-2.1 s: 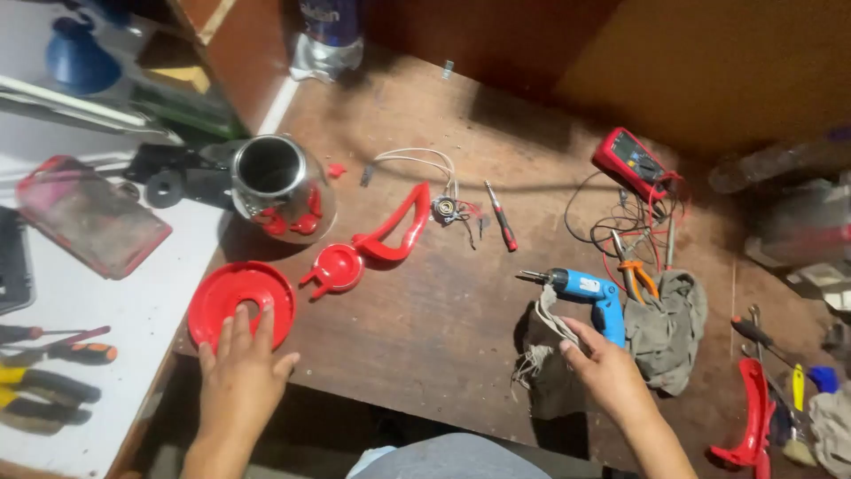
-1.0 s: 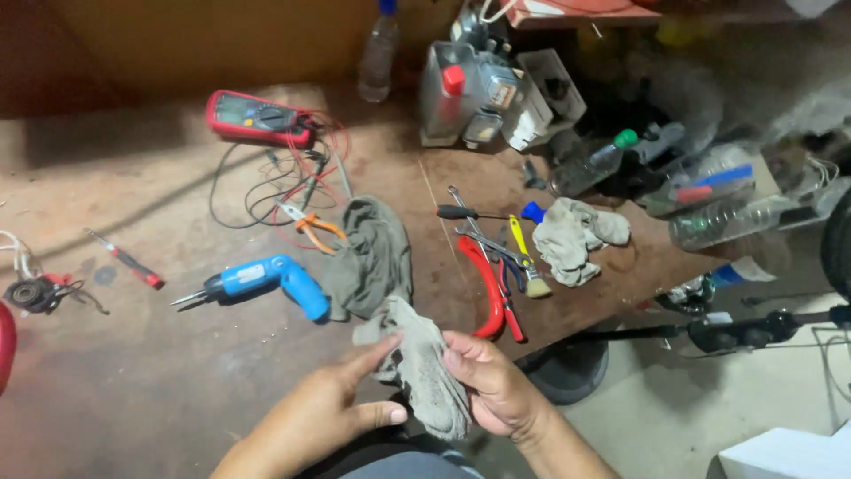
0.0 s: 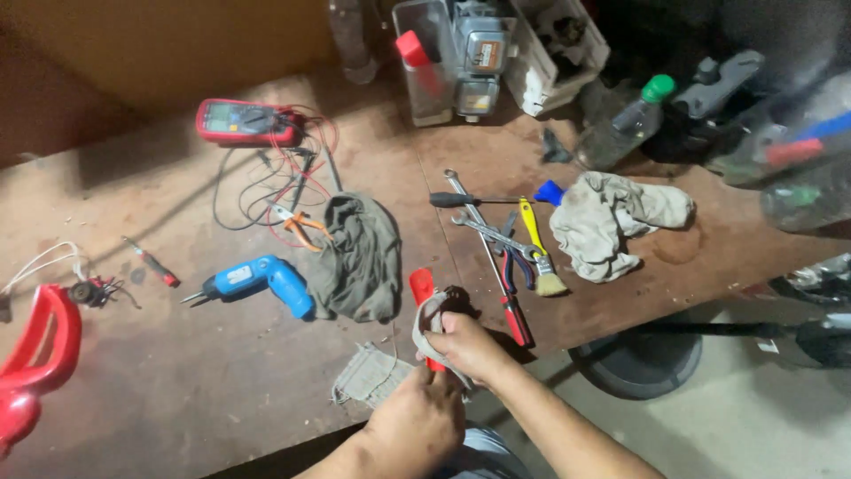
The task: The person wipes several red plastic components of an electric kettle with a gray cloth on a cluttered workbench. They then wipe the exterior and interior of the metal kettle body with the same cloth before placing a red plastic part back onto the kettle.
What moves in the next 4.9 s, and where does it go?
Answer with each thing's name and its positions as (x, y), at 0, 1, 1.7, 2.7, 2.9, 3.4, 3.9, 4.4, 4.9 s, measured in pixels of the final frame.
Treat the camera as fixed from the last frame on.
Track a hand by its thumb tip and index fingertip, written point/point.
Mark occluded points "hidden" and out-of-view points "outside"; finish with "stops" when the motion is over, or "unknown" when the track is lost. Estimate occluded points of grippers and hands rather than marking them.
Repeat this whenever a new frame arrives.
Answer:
light gray frayed cloth: (406, 357) outside outside outside outside outside outside outside outside
curved red handle cover strip: (427, 317) outside outside outside outside outside outside outside outside
left hand: (450, 420)/(450, 406) outside outside outside outside outside outside outside outside
right hand: (422, 341)/(418, 342) outside outside outside outside outside outside outside outside

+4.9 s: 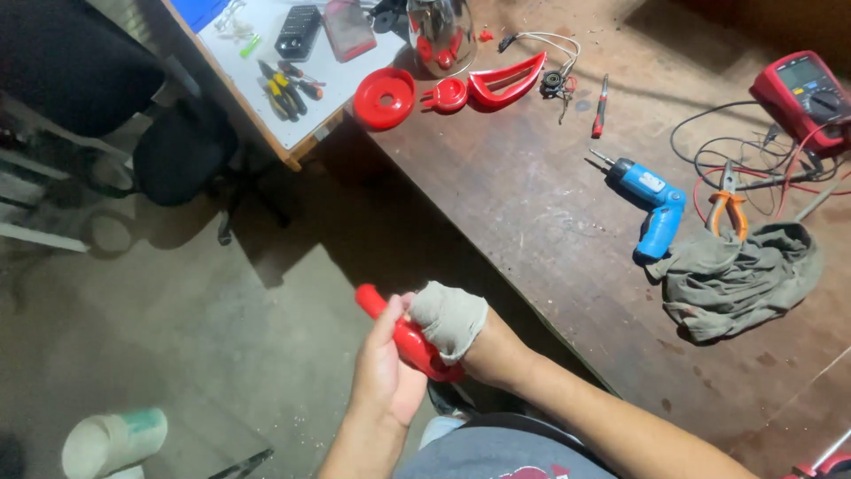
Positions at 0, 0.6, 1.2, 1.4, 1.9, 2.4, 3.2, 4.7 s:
light gray frayed cloth: (448, 318) (529, 316) (582, 318) (666, 285) (598, 302) (586, 232) (542, 191) (519, 198)
curved red handle cover strip: (407, 339) (424, 317) (452, 239) (436, 202) (442, 168) (477, 184) (488, 205) (456, 194)
red D-shaped kettle handle: (507, 82) (507, 82) (507, 82) (507, 82) (507, 82) (501, 83) (497, 107) (497, 107)
left hand: (396, 296)/(410, 300) (399, 267)/(416, 269) (471, 215)/(477, 216) (456, 238)/(458, 244) (433, 184)/(426, 173) (487, 132)/(488, 105) (463, 209)/(486, 207) (444, 196)/(457, 171)
right hand: (447, 280)/(436, 286) (548, 273)/(529, 272) (583, 281)/(573, 297) (706, 240)/(677, 219) (604, 328)/(610, 299) (549, 269)/(577, 233) (534, 218)/(544, 195) (509, 229)/(501, 221)

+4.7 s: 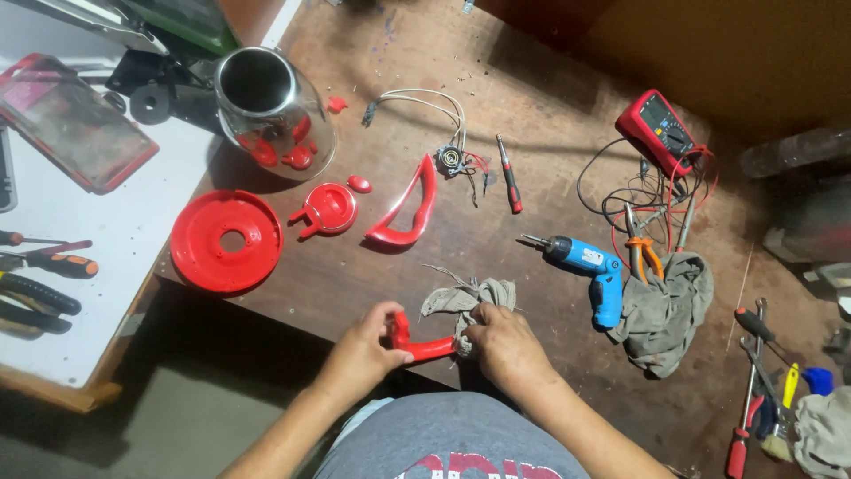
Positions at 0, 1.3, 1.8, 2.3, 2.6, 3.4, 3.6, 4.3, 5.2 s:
light gray frayed cloth: (475, 305) (547, 327) (516, 307) (632, 337) (638, 427) outside outside (633, 431) (614, 379)
curved red handle cover strip: (420, 349) (438, 352) stops
red D-shaped kettle handle: (407, 208) (411, 204) (474, 261) (584, 427) outside outside outside (583, 422) outside
left hand: (410, 361)/(404, 316) (412, 247)/(374, 214) (463, 312)/(442, 256) outside/(547, 409) outside outside outside (570, 450)/(567, 395) outside/(511, 457)
right hand: (485, 350)/(468, 341) (576, 311)/(554, 296) (518, 342)/(513, 299) (641, 348)/(627, 315) (634, 446)/(617, 422) outside outside (638, 458)/(633, 452) (617, 376)/(610, 352)

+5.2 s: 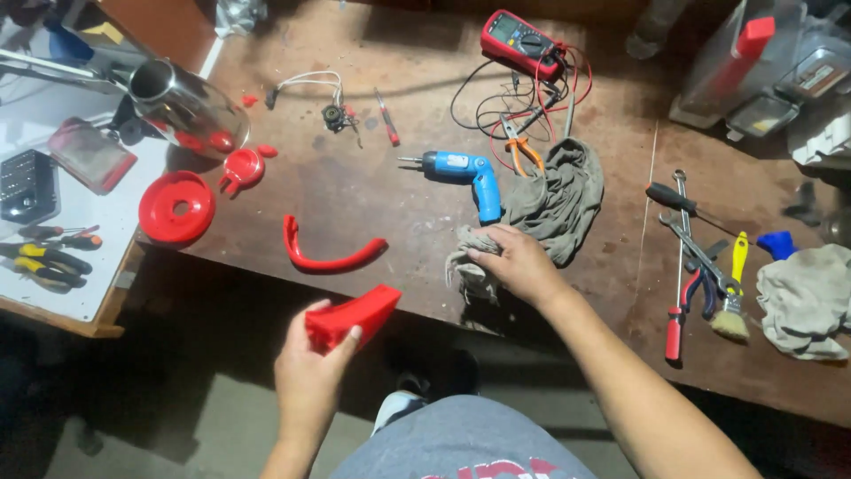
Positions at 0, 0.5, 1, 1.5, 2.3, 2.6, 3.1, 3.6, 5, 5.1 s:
light gray frayed cloth: (473, 259) (422, 334) (385, 343) (487, 329) (491, 318) (419, 323) (432, 251) (409, 286) (482, 264) (480, 260)
red D-shaped kettle handle: (352, 319) (325, 345) (367, 361) (389, 290) (370, 304) (391, 334) (358, 352) (341, 346) (281, 176) (281, 176)
left hand: (356, 333)/(329, 305) (322, 368)/(292, 333) (385, 376)/(373, 322) (392, 331)/(363, 286) (375, 328)/(354, 307) (394, 357)/(390, 314) (321, 353)/(339, 348) (304, 357)/(324, 357) (202, 241)/(200, 246) (186, 247)/(186, 251)
right hand: (471, 254)/(468, 237) (455, 333)/(419, 336) (427, 364)/(375, 350) (507, 338)/(488, 322) (505, 329)/(485, 313) (450, 340)/(411, 324) (454, 272)/(431, 250) (422, 304)/(408, 283) (483, 278)/(485, 258) (480, 276)/(483, 260)

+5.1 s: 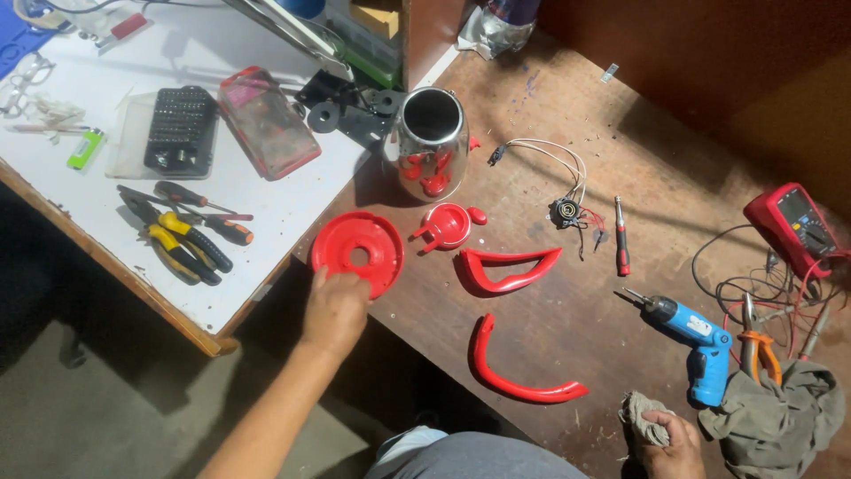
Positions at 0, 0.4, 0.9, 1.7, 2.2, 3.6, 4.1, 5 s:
light gray frayed cloth: (645, 420) (648, 419) (646, 419) (593, 360) (476, 322) (577, 415) (576, 436) (580, 442)
round red kettle base with center hole: (358, 255) (334, 313) (339, 316) (391, 332) (429, 360) (353, 244) stops
small red kettle lid with hinge prongs: (447, 225) (447, 225) (447, 225) (447, 225) (447, 225) (447, 225) (455, 220) (426, 311)
left hand: (360, 295)/(361, 303) (309, 340)/(306, 311) (318, 338)/(317, 322) (383, 374)/(380, 360) (434, 393)/(413, 385) (327, 272)/(333, 286) (459, 247)/(463, 203) (440, 328)/(433, 284)
right hand: (644, 442)/(644, 418) (645, 437)/(647, 416) (642, 439)/(646, 417) (593, 388)/(600, 355) (489, 354)/(465, 319) (583, 435)/(567, 403) (582, 457)/(570, 426) (586, 461)/(574, 431)

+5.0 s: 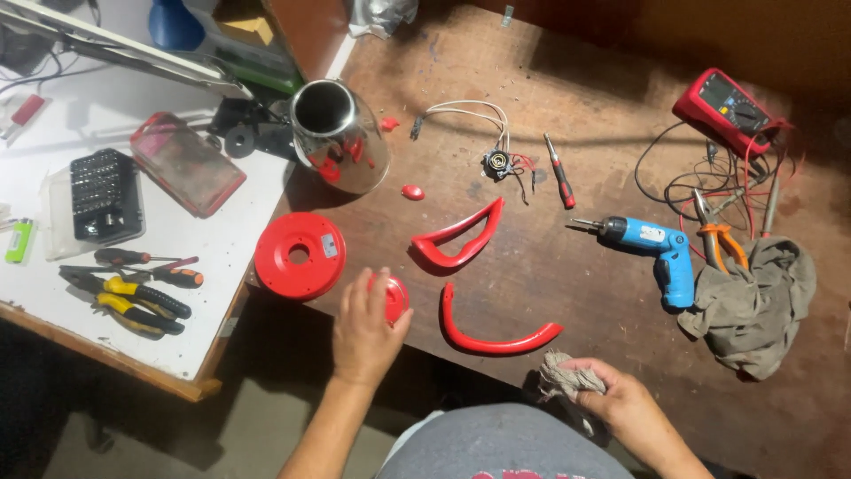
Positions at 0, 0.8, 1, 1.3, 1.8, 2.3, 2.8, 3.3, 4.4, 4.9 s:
light gray frayed cloth: (568, 379) (476, 350) (378, 278) (387, 394) (423, 368) outside outside outside (713, 373) hidden
small red kettle lid with hinge prongs: (390, 299) (322, 327) (314, 348) (297, 379) (418, 439) outside outside outside (407, 309) (386, 295)
left hand: (407, 311)/(384, 272) (285, 311)/(330, 298) (269, 334)/(328, 316) (256, 370)/(310, 337) (374, 425)/(409, 365) outside/(559, 433) outside/(612, 476) outside (419, 311)/(393, 277) (360, 182)/(313, 155)
right hand: (577, 396)/(561, 370) (488, 367)/(470, 345) (392, 312)/(373, 274) (409, 390)/(396, 408) (459, 399)/(427, 367) outside outside outside (657, 391)/(654, 363) (640, 316)/(651, 285)

